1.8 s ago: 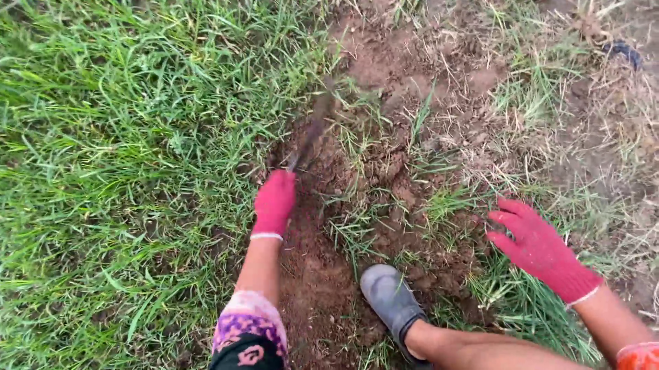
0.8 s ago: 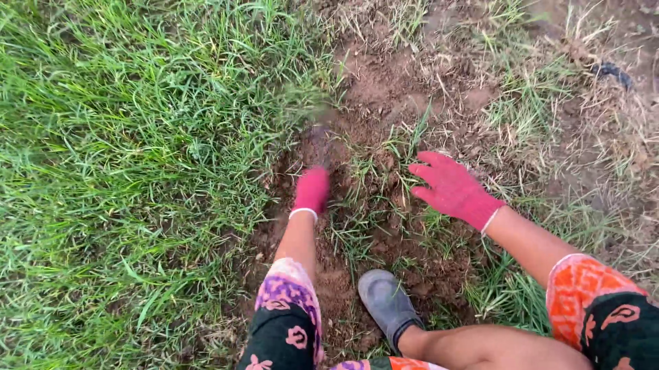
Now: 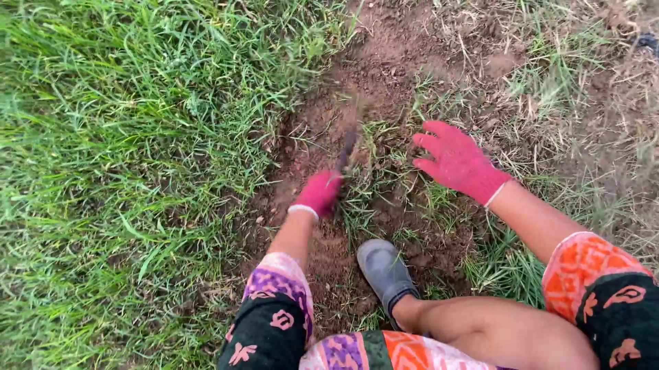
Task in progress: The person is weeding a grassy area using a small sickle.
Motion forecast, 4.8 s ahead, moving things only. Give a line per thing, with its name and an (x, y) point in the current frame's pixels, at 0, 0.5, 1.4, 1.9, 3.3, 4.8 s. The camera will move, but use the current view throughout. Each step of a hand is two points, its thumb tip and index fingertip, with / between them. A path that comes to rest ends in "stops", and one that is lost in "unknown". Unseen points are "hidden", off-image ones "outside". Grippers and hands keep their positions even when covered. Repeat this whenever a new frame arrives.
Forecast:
curved metal sickle: (347, 147) (326, 209) (148, 262) (288, 234) (258, 209) (237, 232)
left hand: (328, 158)/(331, 181) (324, 245)/(320, 250) (204, 276)/(217, 268) (301, 274)/(299, 280) (258, 254)/(266, 261) (248, 267)/(246, 260)
right hand: (416, 165)/(414, 138) (346, 166)/(342, 145) (310, 191)/(312, 177) (289, 190)/(290, 190) (369, 180)/(376, 178) (284, 193)/(275, 194)

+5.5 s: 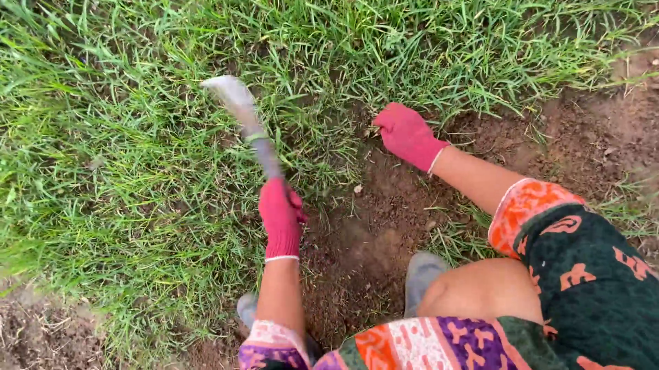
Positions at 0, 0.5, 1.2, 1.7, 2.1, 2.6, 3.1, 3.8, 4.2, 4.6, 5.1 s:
curved metal sickle: (254, 135) (267, 157) (260, 127) (314, 156) (357, 163) (310, 122) (266, 133) (359, 155) (320, 107) (339, 120) (376, 163)
left hand: (287, 181)/(302, 196) (324, 207)/(322, 206) (278, 180)/(288, 173) (300, 191)/(308, 207) (336, 188)/(330, 197) (304, 175)/(313, 188) (311, 178)/(314, 190) (348, 188)/(339, 199) (327, 166)/(325, 171) (322, 160)/(326, 172) (356, 191)/(346, 195)
right hand: (383, 125)/(387, 133) (388, 122)/(390, 126) (407, 127)/(404, 128) (386, 110)/(387, 114) (399, 118)/(397, 117) (408, 127)/(406, 127) (458, 159)/(452, 160) (400, 135)/(401, 133) (403, 109)/(401, 108) (408, 116)/(406, 117) (419, 127)/(414, 126)

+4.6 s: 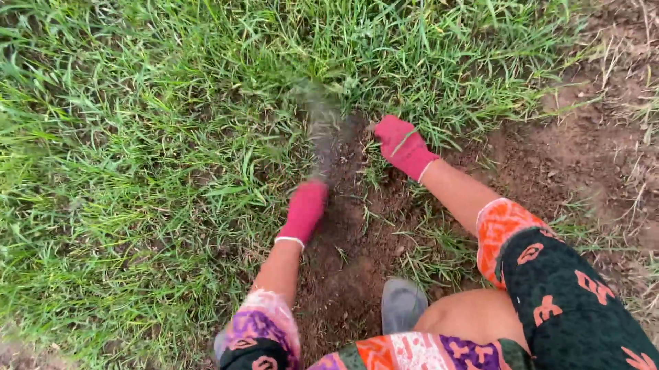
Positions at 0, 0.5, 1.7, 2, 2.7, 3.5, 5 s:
curved metal sickle: (322, 142) (360, 181) (234, 101) (294, 99) (345, 143) (357, 172) (363, 177)
left hand: (308, 179)/(312, 191) (341, 208)/(332, 212) (280, 155)/(289, 164) (289, 158)/(298, 170) (313, 181)/(310, 191) (320, 203)/(310, 208) (333, 220)/(333, 226)
right hand: (387, 137)/(385, 137) (398, 147)/(393, 145) (401, 126)/(399, 130) (405, 124)/(403, 133) (404, 140)/(409, 143) (478, 169)/(473, 172) (343, 203)/(362, 197)

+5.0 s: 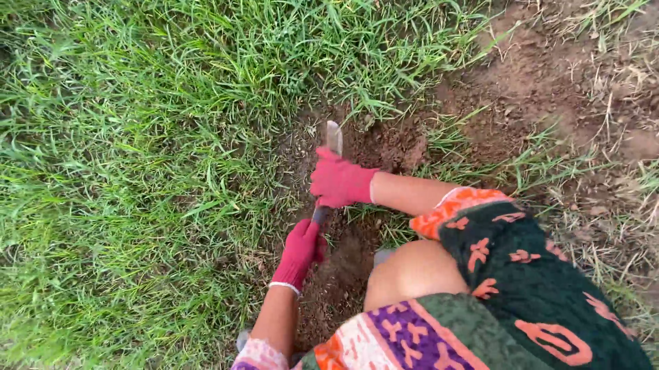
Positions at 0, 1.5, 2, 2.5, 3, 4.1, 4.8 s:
curved metal sickle: (329, 175) (407, 142) (414, 109) (374, 146) (383, 145) (364, 144) (369, 136)
left hand: (315, 224)/(318, 229) (370, 172)/(355, 184) (371, 137)/(354, 151) (349, 169)/(337, 184) (353, 176)/(337, 186) (345, 166)/(334, 176) (347, 163)/(341, 168)
right hand: (314, 207)/(332, 196) (377, 162)/(397, 160) (376, 124)/(401, 123) (352, 161)/(366, 150) (360, 161)/(381, 155) (363, 165)/(372, 148) (407, 192)/(416, 165)

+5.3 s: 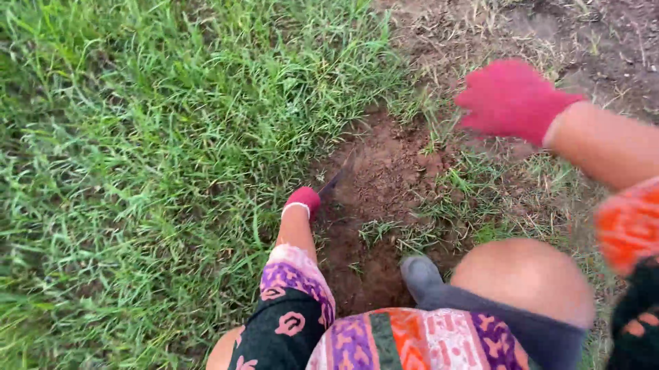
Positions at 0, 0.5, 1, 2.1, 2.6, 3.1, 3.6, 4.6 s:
curved metal sickle: (332, 183) (308, 182) (322, 151) (350, 155) (335, 147) (382, 139) (389, 146) (115, 138)
left hand: (318, 204)/(316, 212) (280, 208)/(285, 202) (302, 178)/(300, 186) (327, 164)/(321, 170) (319, 160)/(310, 171) (349, 167)/(337, 175) (370, 171)/(359, 182) (168, 159)/(177, 157)
right hand: (461, 121)/(474, 108) (368, 150)/(373, 152) (381, 119)/(380, 118) (387, 123)/(384, 124) (408, 141)/(406, 146) (360, 147)/(368, 139) (372, 156)/(380, 151) (377, 142)/(372, 134)

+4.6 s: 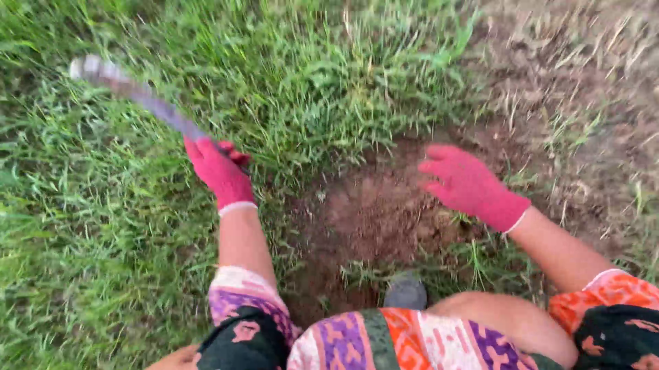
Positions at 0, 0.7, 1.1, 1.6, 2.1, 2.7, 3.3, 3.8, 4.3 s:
curved metal sickle: (146, 99) (312, 156) (275, 128) (175, 129) (250, 145) (272, 178) (201, 138) (296, 203) (277, 218)
left hand: (198, 136)/(207, 135) (303, 186)/(301, 195) (242, 178)/(236, 187) (211, 182)/(217, 186) (242, 200)/(239, 209) (249, 211)/(249, 225) (238, 198)/(239, 211) (269, 229)/(261, 242) (256, 231)/(246, 248)
right hand: (426, 184)/(421, 172) (349, 202)/(357, 203) (318, 176)/(299, 164) (329, 169)/(329, 174) (322, 170)/(325, 179) (331, 174)/(331, 176) (339, 172)/(334, 172) (349, 180)/(343, 178) (359, 181)/(357, 174)

